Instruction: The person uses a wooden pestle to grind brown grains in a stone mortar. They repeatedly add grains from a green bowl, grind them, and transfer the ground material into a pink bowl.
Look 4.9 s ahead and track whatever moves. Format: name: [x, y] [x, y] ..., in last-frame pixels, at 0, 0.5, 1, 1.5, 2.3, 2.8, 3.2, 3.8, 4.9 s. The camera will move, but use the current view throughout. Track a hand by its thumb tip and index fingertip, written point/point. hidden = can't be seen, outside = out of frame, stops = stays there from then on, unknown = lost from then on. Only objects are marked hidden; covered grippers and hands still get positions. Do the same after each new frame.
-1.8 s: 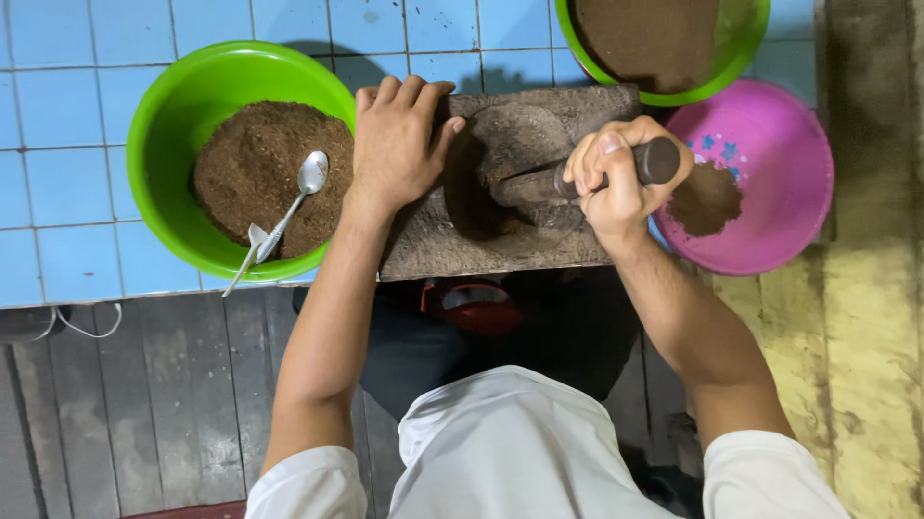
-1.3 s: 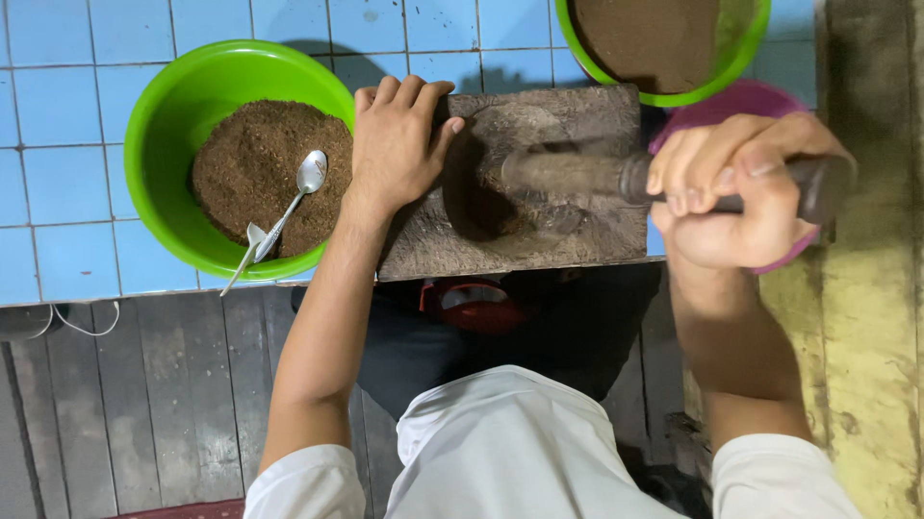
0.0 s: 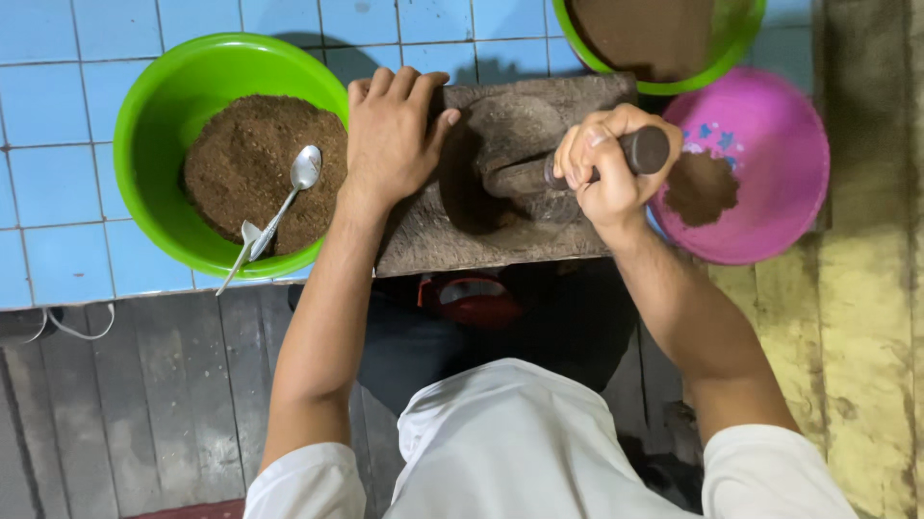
wooden pestle: [566, 169] [618, 150] [561, 190] [655, 153] [577, 190] [560, 187] [563, 178] [562, 185] [580, 174]
right hand: [585, 137]/[583, 170] [677, 139]/[677, 154] [579, 165]/[575, 196] [739, 118]/[746, 129] [615, 178]/[611, 194] [574, 152]/[576, 180] [571, 165]/[569, 196] [569, 154]/[566, 181] [614, 152]/[611, 187]

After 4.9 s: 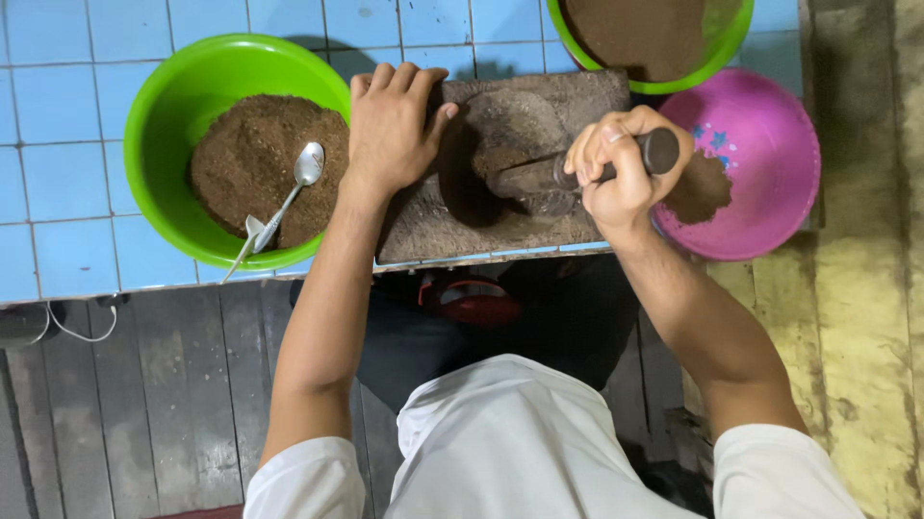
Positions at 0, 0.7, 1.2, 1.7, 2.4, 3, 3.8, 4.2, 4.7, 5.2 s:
wooden pestle: [575, 169] [573, 178] [610, 167] [618, 166] [633, 165] [633, 165] [633, 165] [628, 160] [463, 123] [374, 161]
metal spoon: [290, 198] [290, 198] [290, 198] [271, 197] [274, 200] [256, 175] [555, 203] [582, 216] [600, 205] [574, 139]
left hand: [453, 108]/[439, 78] [452, 105]/[441, 72] [268, 163]/[268, 158] [256, 214]/[255, 203] [259, 225]/[246, 204] [227, 194]/[214, 183] [567, 124]/[558, 97] [717, 181]/[699, 151] [497, 30]/[488, 77] [252, 107]/[302, 134]
right hand: [601, 132]/[600, 166] [604, 127]/[604, 157] [663, 126]/[659, 138] unknown

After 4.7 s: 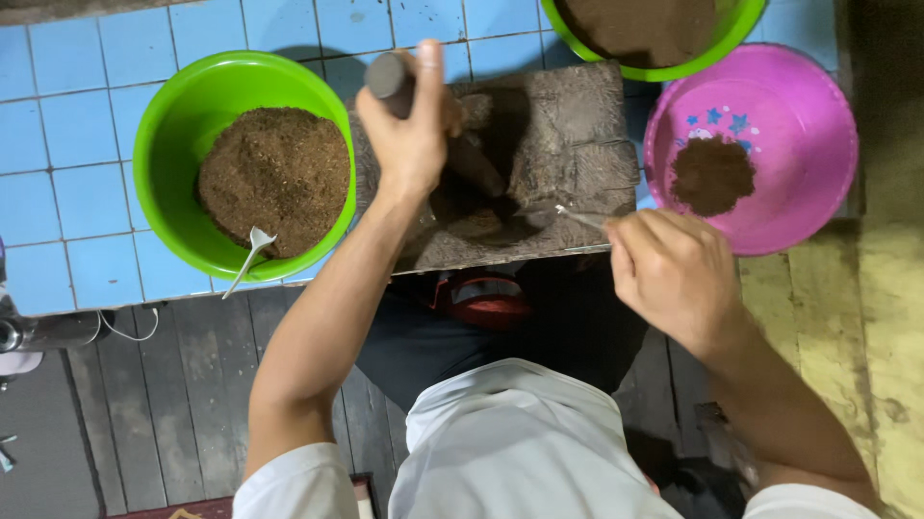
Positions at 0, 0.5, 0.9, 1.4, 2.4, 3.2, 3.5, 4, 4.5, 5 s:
wooden pestle: [440, 133] [356, 176] stops
metal spoon: [580, 216] [554, 146] [552, 159] [552, 155] [546, 162] [563, 172] [557, 165] [552, 182] [530, 158] [517, 192]
left hand: [440, 48]/[441, 95] [205, 144]/[261, 164] [205, 157]/[258, 170] [209, 157]/[259, 168] [220, 160]/[260, 169] [265, 157]/[262, 170] [263, 156]/[262, 169] [280, 151]/[262, 153] stops
right hand: [616, 230]/[616, 242] [593, 194]/[571, 160] [586, 210]/[567, 177] [587, 206]/[567, 169] [586, 206]/[562, 170] [597, 185]/[575, 173] [589, 178]/[566, 166] [582, 188]/[568, 181] [555, 182]/[547, 176] [551, 184]/[548, 185]

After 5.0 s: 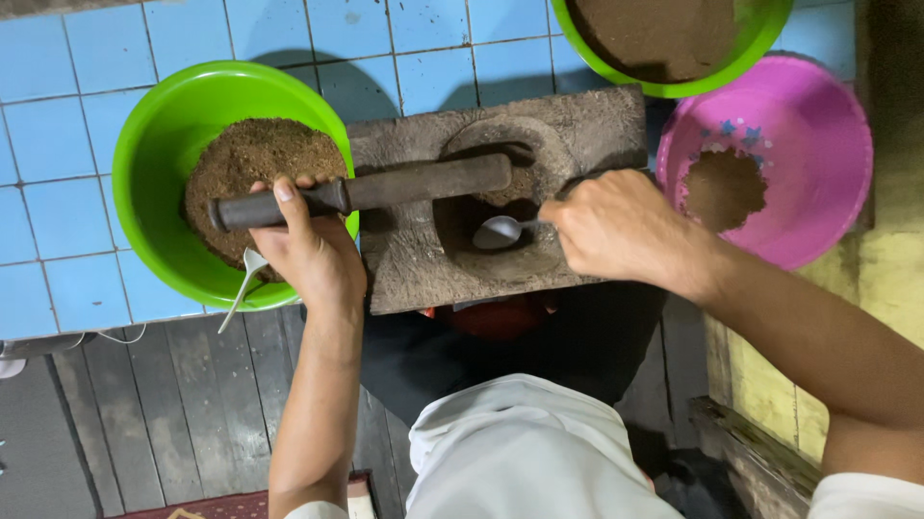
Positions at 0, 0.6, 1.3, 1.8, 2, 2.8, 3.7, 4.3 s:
wooden pestle: [357, 193] [365, 178] stops
metal spoon: [534, 223] [558, 161] [562, 178] [548, 168] [543, 171] [545, 213] [549, 189] [543, 206]
left hand: [284, 188]/[259, 188] [319, 175]/[277, 185] [320, 155]/[282, 166] stops
right hand: [572, 220]/[567, 218] [564, 183]/[550, 173] [578, 194]/[568, 186] [569, 183]/[557, 179] [557, 181]/[553, 181] [560, 235]/[548, 227] [571, 205]/[567, 207] [561, 206]/[557, 209]

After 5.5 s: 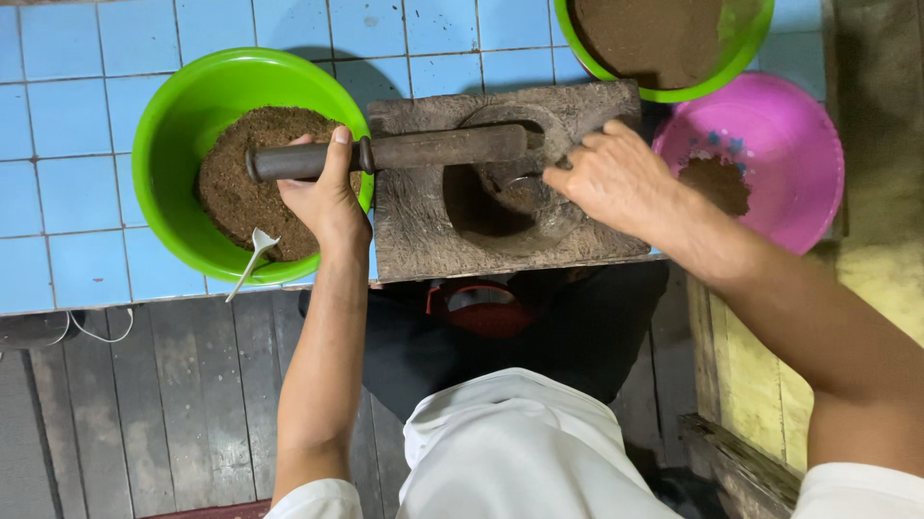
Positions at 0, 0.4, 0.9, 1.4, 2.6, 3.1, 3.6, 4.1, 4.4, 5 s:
metal spoon: [554, 167] [554, 168] [560, 144] [554, 163] [555, 167] [548, 171] [551, 170] [563, 142] [557, 147] [554, 154]
right hand: [566, 176]/[564, 177] [565, 175]/[565, 175] [573, 158]/[568, 157] [568, 169]/[563, 171] [564, 183]/[566, 187] [555, 182]/[556, 183] [563, 181]/[563, 179] [572, 163]/[567, 161] [563, 163]/[563, 166] [562, 166]/[562, 168]

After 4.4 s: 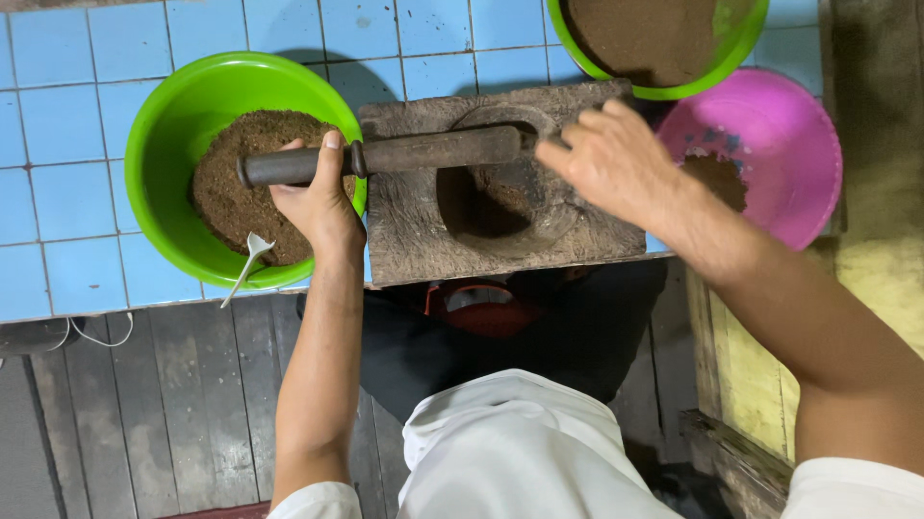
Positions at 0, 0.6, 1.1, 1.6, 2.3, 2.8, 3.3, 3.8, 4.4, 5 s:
wooden pestle: [375, 157] [376, 155] [375, 155] [502, 147] [568, 137] [561, 133] [566, 179] [605, 173] [560, 158] [654, 184]
metal spoon: [549, 147] [546, 154] [551, 192] [530, 234] [526, 198] [514, 175] [402, 99] [409, 81] [414, 90] hidden
left hand: [333, 136]/[297, 146] [334, 134]/[298, 144] [328, 123]/[298, 137] [559, 145]/[503, 110] [563, 156]/[590, 62] [519, 191]/[522, 165] [423, 95]/[421, 70] [432, 73]/[428, 44] [438, 85]/[430, 76] [435, 78]/[422, 85]
right hand: [555, 162]/[555, 165] [554, 166]/[555, 168] [581, 204]/[582, 196] [536, 232]/[532, 227] [536, 193]/[533, 179] [542, 192]/[549, 164] [554, 167]/[583, 143] [656, 125]/[643, 162] [557, 108]/[554, 138] [735, 143]/[720, 185]

